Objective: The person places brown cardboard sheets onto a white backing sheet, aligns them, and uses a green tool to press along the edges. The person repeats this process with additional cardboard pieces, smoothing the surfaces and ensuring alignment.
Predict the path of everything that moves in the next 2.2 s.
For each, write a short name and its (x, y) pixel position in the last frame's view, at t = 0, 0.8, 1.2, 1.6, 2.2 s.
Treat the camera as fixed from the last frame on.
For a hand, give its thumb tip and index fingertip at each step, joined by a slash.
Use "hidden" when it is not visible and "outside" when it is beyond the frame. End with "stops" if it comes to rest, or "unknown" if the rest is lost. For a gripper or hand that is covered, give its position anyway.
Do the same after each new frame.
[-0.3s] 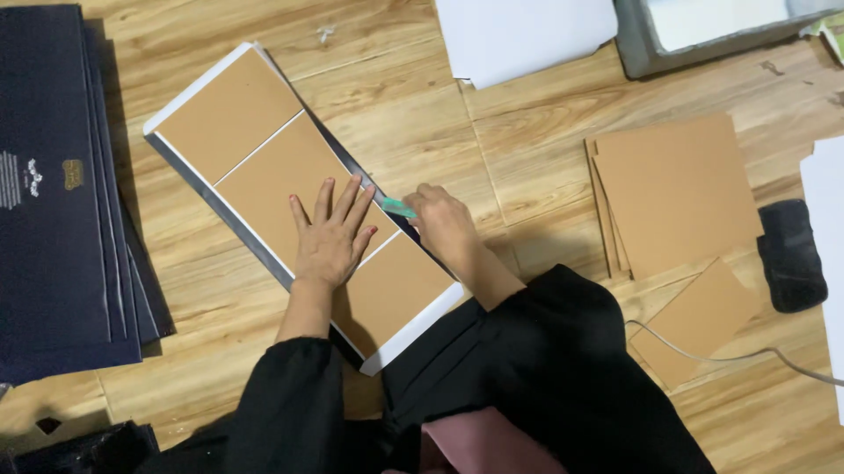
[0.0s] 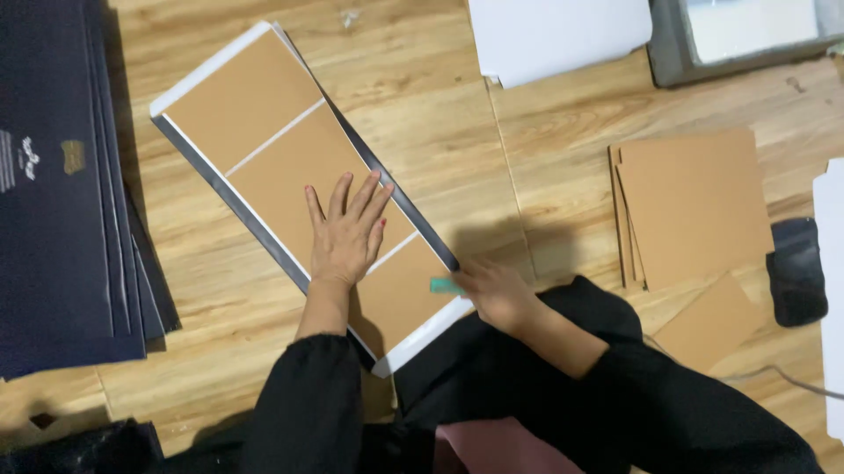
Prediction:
green plastic tool: (447, 286) (367, 128) (355, 142) (322, 95) (302, 94)
right hand: (460, 293)/(455, 283) (375, 143)/(376, 124) (366, 159)/(365, 145) (334, 111)/(331, 99) (324, 105)/(318, 94)

